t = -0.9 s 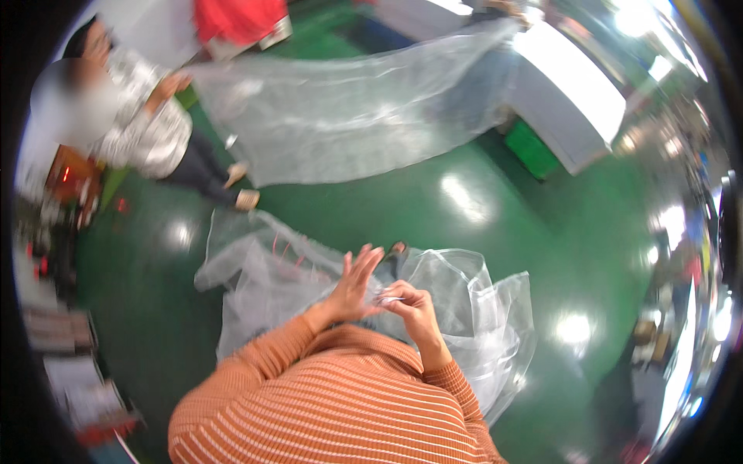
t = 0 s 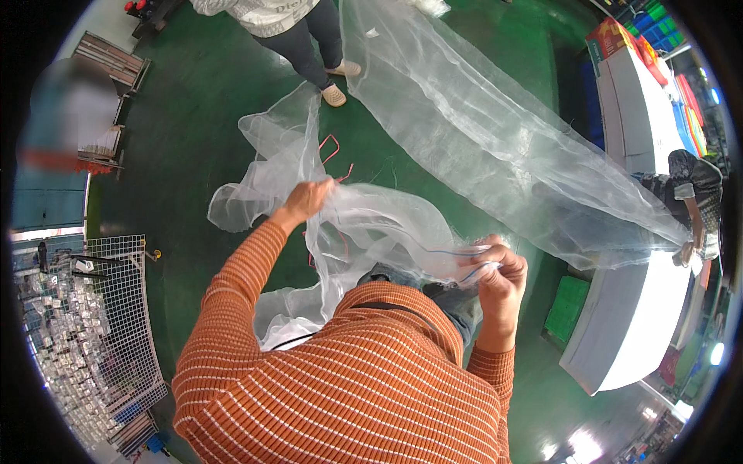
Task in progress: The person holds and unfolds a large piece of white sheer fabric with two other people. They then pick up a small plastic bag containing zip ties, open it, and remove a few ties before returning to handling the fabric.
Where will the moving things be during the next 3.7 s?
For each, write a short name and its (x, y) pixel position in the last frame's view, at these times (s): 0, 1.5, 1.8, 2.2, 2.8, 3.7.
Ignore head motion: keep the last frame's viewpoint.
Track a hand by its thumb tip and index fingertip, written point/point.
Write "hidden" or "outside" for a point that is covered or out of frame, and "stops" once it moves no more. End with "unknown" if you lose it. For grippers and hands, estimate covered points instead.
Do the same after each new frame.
white sheer mesh fabric: (331, 232) (517, 359) (525, 345) (543, 391) (535, 441) outside
left hand: (328, 192)/(328, 189) (497, 303)/(512, 284) (550, 309)/(545, 307) (562, 365)/(561, 361) outside outside
right hand: (479, 268)/(473, 260) (644, 403)/(645, 398) (661, 382)/(663, 378) (648, 372)/(650, 369) (585, 394)/(588, 379) (551, 404)/(538, 408)

